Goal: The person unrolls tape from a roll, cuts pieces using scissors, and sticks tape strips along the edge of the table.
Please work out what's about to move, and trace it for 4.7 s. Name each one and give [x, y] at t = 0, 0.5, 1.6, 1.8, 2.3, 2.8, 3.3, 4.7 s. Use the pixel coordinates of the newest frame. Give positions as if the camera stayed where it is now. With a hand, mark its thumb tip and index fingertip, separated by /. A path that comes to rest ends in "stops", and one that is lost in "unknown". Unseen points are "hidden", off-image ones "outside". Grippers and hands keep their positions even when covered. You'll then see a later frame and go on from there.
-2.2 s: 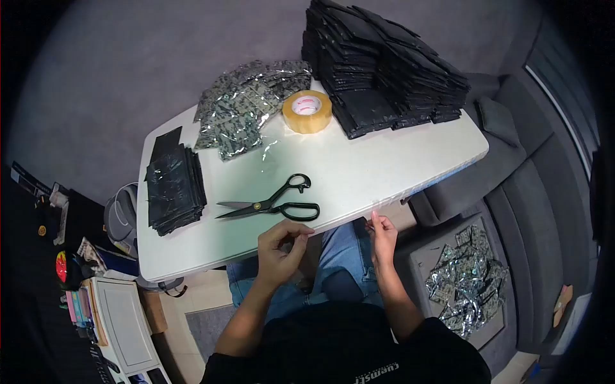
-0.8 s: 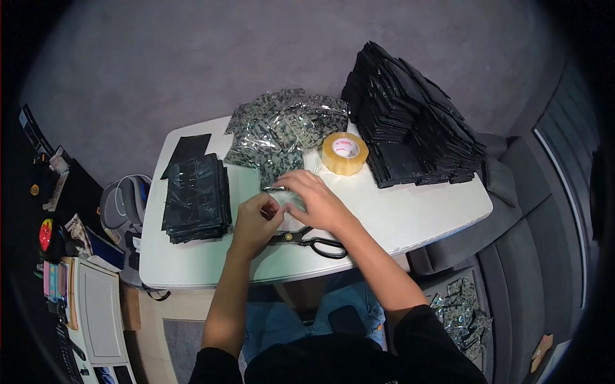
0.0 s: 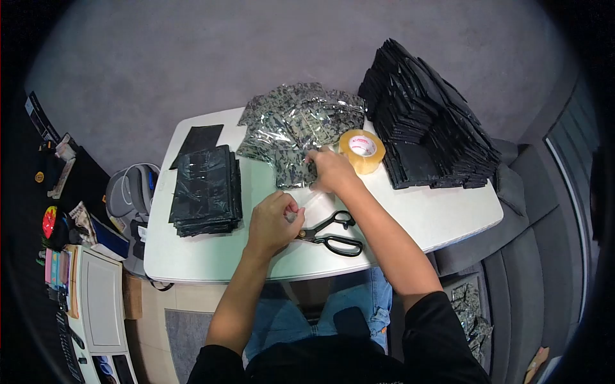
roll of clear packing tape: [361, 151] [361, 151] [365, 156] [369, 161] [369, 161] [369, 161] [363, 160] [359, 161]
camouflage-patterned plastic packet: [293, 168] [281, 149] [288, 154] stops
left hand: [300, 211]/[291, 211] [303, 216]/[294, 217] [281, 220]/[270, 227] [279, 220]/[267, 225] [285, 226]/[275, 222] [284, 231]/[273, 215] [264, 226]/[261, 223] [233, 245]/[227, 225]
right hand: [314, 188]/[311, 164] [298, 164]/[301, 152] [347, 169]/[352, 154] [336, 187]/[338, 163] [296, 226]/[297, 219] [302, 231]/[302, 223] [357, 182]/[355, 158] [272, 244]/[270, 235]

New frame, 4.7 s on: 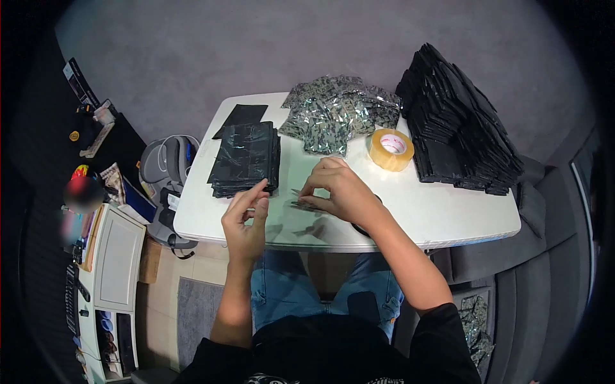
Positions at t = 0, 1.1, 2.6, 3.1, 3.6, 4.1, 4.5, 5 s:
black scissors: [312, 205] [312, 205] [338, 213] [352, 263] [315, 265] [303, 240] [300, 236] [298, 237]
left hand: [271, 200]/[268, 182] [286, 204]/[290, 201] [265, 201]/[270, 193] [263, 203]/[271, 194] [265, 198]/[274, 190] stops
right hand: [306, 203]/[306, 195] [314, 214]/[312, 188] [372, 219]/[365, 206] [363, 287]/[356, 263] [317, 302]/[309, 281] [303, 278]/[296, 256] [298, 271]/[292, 252] [298, 259]/[290, 254]

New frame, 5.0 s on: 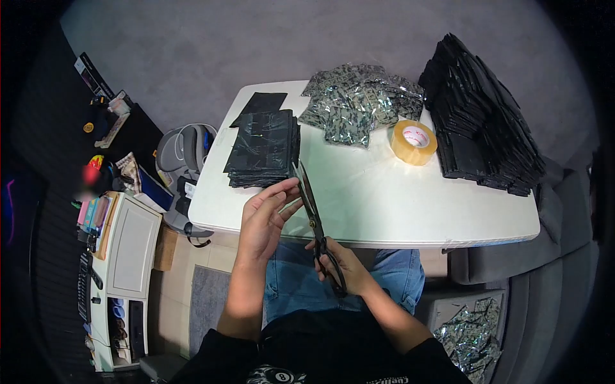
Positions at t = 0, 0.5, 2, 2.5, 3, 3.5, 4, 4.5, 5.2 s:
black scissors: [317, 231] [318, 231] [325, 236] [328, 238] [326, 249] [334, 240] [327, 232] stops
left hand: [280, 193]/[294, 180] [281, 192]/[294, 180] [285, 188]/[289, 164] [305, 184]/[299, 158] [301, 173]/[290, 145] [299, 178]/[287, 149] [295, 179]/[280, 151] stops
right hand: [315, 255]/[308, 248] [317, 252]/[310, 251] [328, 270]/[308, 260] [332, 275]/[310, 260] [329, 286]/[305, 262] [331, 269]/[321, 250] [324, 256]/[316, 247] [328, 253]/[321, 246] [327, 249]/[323, 251]

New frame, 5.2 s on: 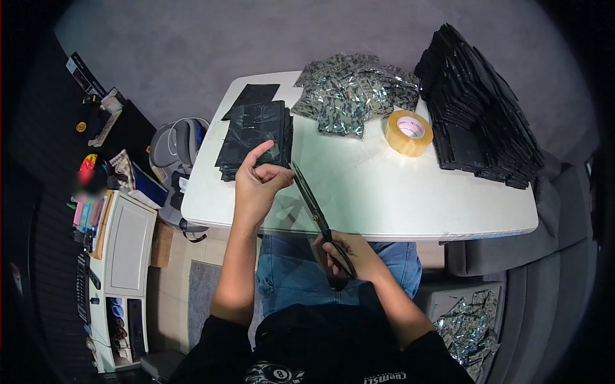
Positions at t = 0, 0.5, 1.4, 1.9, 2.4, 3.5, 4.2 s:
black scissors: [320, 223] [321, 223] [322, 222] [325, 225] [327, 228] [329, 230] [325, 243]
left hand: [289, 173]/[272, 144] [290, 174]/[273, 146] [266, 162]/[240, 129] [300, 178]/[268, 124] [306, 175]/[270, 122] [308, 172]/[250, 116] [302, 161]/[241, 109]
right hand: [321, 243]/[317, 245] [321, 244]/[319, 249] [323, 242]/[319, 247] [326, 250]/[321, 247] [322, 261]/[318, 252] [325, 272]/[310, 241] [319, 283]/[308, 247]

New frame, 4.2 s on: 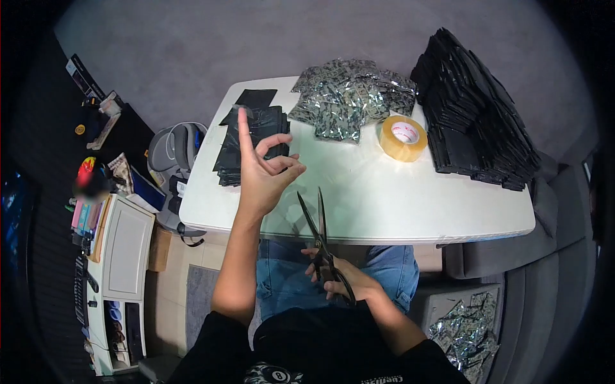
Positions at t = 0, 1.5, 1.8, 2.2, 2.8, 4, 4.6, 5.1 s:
black scissors: [322, 247] [324, 226] [324, 226] [322, 225] [321, 225] [325, 226] [327, 230] [327, 240]
left hand: [299, 166]/[239, 114] [288, 172]/[246, 128] stops
right hand: [316, 286]/[305, 251] [325, 248]/[315, 244] [322, 247]/[315, 245] [321, 246]/[315, 247] [320, 244]/[318, 251] [324, 247]/[321, 252] [326, 256]/[322, 255] [321, 268]/[318, 262]

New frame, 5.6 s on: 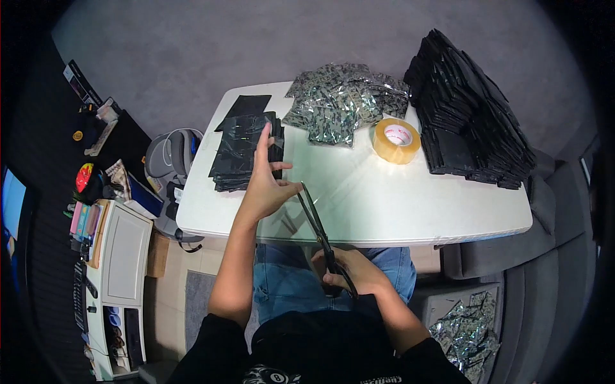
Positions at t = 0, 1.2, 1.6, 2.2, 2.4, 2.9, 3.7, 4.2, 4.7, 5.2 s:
black scissors: [324, 242] [319, 238] [315, 241] [328, 233] [325, 230] [324, 228] [324, 224] [325, 221] [336, 214] [345, 217]
left hand: [298, 189]/[269, 125] [304, 186]/[264, 116] [303, 180]/[263, 113] [291, 177]/[264, 112] [290, 177]/[261, 112] [290, 177]/[260, 113] [290, 175]/[259, 112] [282, 169]/[237, 113] [278, 192]/[215, 145] [333, 239]/[264, 165]
right hand: [318, 280]/[318, 260] [309, 273]/[305, 251] [305, 273]/[301, 248] [327, 256]/[322, 252] [326, 253]/[323, 253] [326, 249]/[322, 252] [326, 245]/[329, 255] [328, 243]/[337, 251] [357, 228]/[359, 211] [376, 230]/[380, 217]

